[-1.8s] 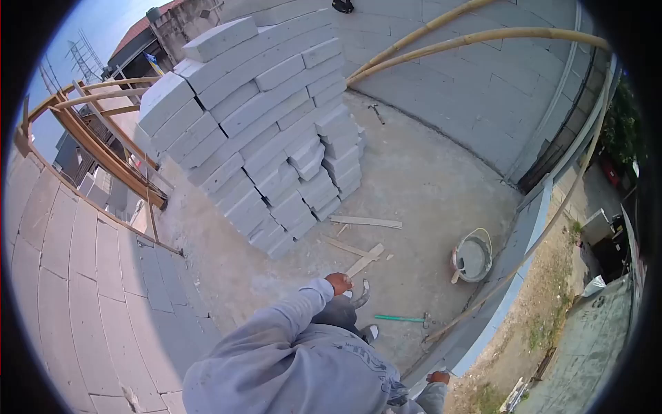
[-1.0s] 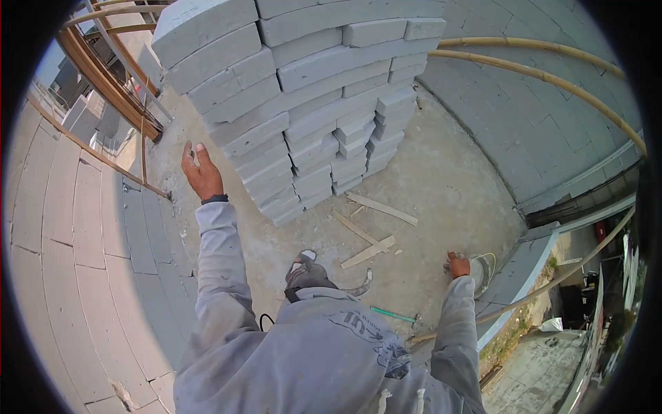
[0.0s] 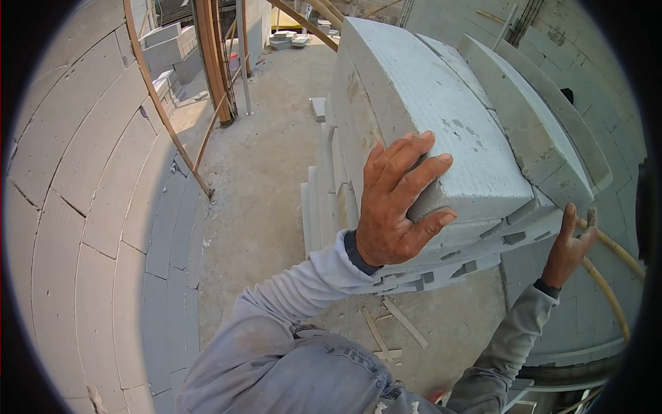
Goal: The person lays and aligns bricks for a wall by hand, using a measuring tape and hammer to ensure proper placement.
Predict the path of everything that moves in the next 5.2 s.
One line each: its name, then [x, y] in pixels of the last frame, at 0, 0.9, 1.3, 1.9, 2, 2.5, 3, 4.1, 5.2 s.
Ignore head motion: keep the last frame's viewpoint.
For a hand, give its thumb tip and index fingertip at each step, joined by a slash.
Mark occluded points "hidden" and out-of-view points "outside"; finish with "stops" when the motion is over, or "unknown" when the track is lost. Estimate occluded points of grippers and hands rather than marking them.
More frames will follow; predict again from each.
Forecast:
light grey aerated concrete block: [528, 119] [517, 101] [517, 108] [523, 109] [520, 110] [546, 151] [569, 270] [514, 272] outside
left hand: [451, 218]/[441, 161] [446, 221]/[440, 168] [443, 224]/[437, 167] [448, 226]/[441, 171] [448, 225]/[438, 170] [453, 226]/[444, 172] [461, 335]/[456, 293] [528, 339]/[525, 344] outside
right hand: [576, 205]/[583, 204] [536, 196]/[541, 156] [568, 218]/[572, 189] [577, 210]/[582, 174] [576, 212]/[581, 173] [581, 297]/[599, 269] unknown

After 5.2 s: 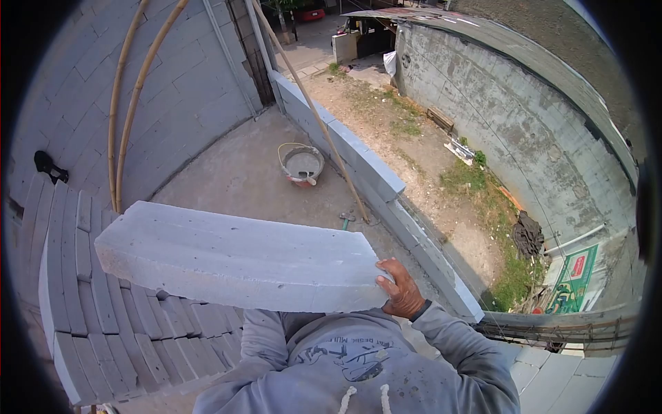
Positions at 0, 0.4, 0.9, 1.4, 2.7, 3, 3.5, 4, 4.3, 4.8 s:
light grey aerated concrete block: [243, 259] [279, 229] [314, 201] [336, 184] [429, 217] [423, 219] stops
left hand: [281, 204]/[307, 195] [272, 199]/[297, 189] [289, 183]/[310, 181] [321, 188]/[339, 191] [382, 225]/[381, 229] [388, 228]/[387, 231] [408, 230]/[407, 232] [420, 253]/[418, 250] [423, 249]/[420, 245] [423, 246]/[420, 245]
right hand: [378, 298]/[377, 280] [350, 311]/[359, 251] [327, 228]/[332, 185] [349, 194]/[364, 165] [445, 238]/[451, 223] [437, 240]/[443, 225] [432, 241]/[439, 224] stops

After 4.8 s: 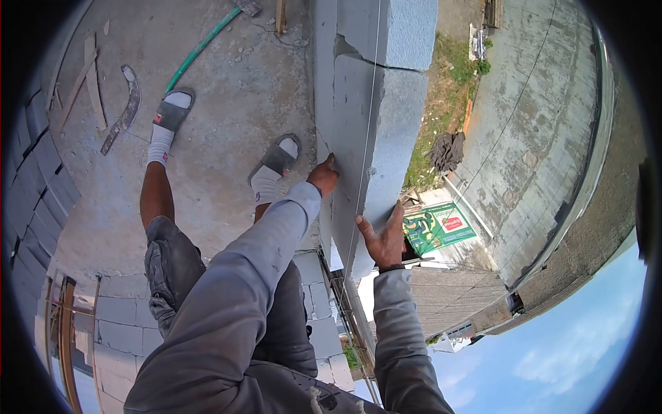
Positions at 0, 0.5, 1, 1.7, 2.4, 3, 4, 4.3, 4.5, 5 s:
light grey aerated concrete block: [379, 147] [379, 149] [379, 141] [381, 141] [380, 146] [390, 160] [376, 174] [380, 184] [375, 191] [369, 204]
hammer with green handle: [209, 37] [209, 37] [209, 37] [209, 37] [209, 37] [209, 37] [213, 37] [211, 28] [231, 36] [233, 126]
left hand: [335, 177]/[335, 159] [335, 174]/[334, 159] [336, 172]/[331, 156] [330, 167]/[332, 158] [336, 72]/[319, 56] [406, 142]/[434, 124] [427, 137]/[425, 101] [433, 141]/[423, 107] [433, 140]/[424, 107] [430, 137]/[426, 106]
right hand: [360, 219]/[397, 200] [372, 211]/[397, 197] [359, 208]/[401, 188] [360, 208]/[394, 191] [386, 193]/[400, 181] [387, 195]/[401, 187] [192, 76]/[203, 61] [186, 56]/[192, 50] [214, 64]/[226, 58] [225, 149]/[221, 148]

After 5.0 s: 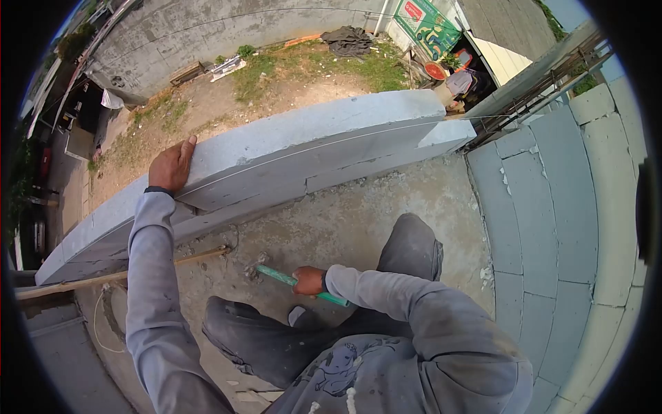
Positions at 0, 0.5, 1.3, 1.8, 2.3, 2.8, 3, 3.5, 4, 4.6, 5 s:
light grey aerated concrete block: [312, 137] [307, 142] [304, 144] [302, 144] [302, 144] [303, 144] [304, 144] [304, 146] [301, 144] [309, 143] [319, 144]
hammer with green handle: [288, 279] [396, 215] [330, 170] [340, 169] [355, 163] [360, 172] [352, 180] [268, 196] [252, 196] [449, 219] [513, 212]
left hand: [193, 139]/[189, 147] [189, 139]/[186, 148] [189, 140]/[184, 154] [190, 140]/[185, 154] [191, 140]/[185, 156] [191, 141]/[185, 154] [190, 142]/[187, 154] [191, 142]/[186, 156] [191, 142]/[186, 158] [194, 141]/[187, 149] [336, 112]/[310, 97]
right hand: [297, 288]/[302, 291] [406, 233]/[413, 225] [371, 162]/[387, 163] [372, 173]/[383, 178] [382, 171]/[394, 174] [380, 173]/[391, 178] [377, 178]/[386, 184] [312, 179]/[331, 177] [294, 187]/[314, 187] [408, 199]/[411, 196] [456, 170]/[451, 186]

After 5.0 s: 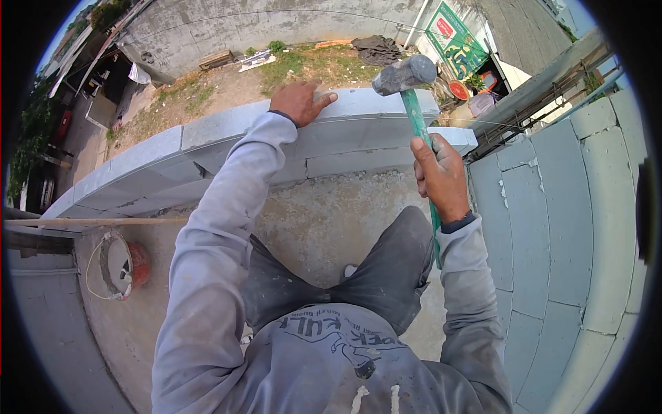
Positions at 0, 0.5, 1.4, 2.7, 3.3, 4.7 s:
hammer with green handle: [419, 126] [385, 118] [381, 115] [400, 113] [437, 229] [396, 127]
right hand: [418, 139]/[418, 158] [390, 126]/[397, 140] [392, 123]/[392, 144] [412, 112]/[415, 134] [441, 217]/[433, 230] [400, 123]/[392, 144]

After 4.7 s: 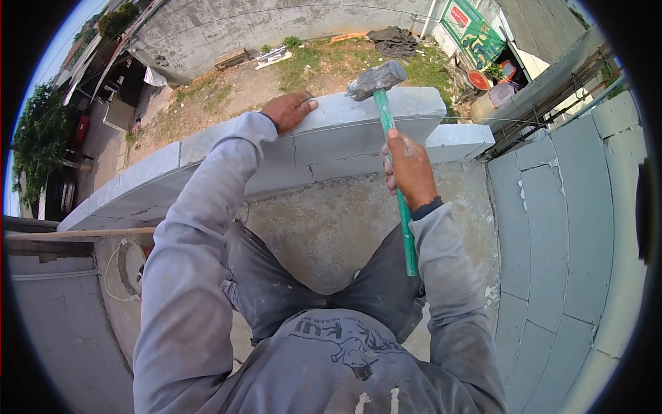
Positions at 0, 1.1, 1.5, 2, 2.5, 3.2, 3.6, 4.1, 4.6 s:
light grey aerated concrete block: [316, 128] [312, 127] [311, 127] [295, 131] [290, 135] [296, 132] [302, 130] [303, 131] [300, 136]
hammer with green handle: [390, 135] [372, 134] [370, 131] [308, 108] [274, 125] [302, 110] [401, 104] [407, 108] [417, 108]
left hand: [314, 104]/[308, 100] [314, 103]/[309, 101] [284, 106]/[276, 101] [239, 120]/[238, 119] [239, 121]/[237, 120] [238, 121]/[236, 120] [297, 101]/[290, 96] [303, 109]/[297, 105] [300, 110]/[295, 106]
right hand: [393, 131]/[387, 153] [373, 143]/[379, 158] [374, 143]/[380, 158] [318, 116]/[331, 143] [284, 127]/[305, 145] [313, 117]/[328, 141] [412, 111]/[416, 138] [422, 119]/[426, 141] [429, 113]/[434, 137]

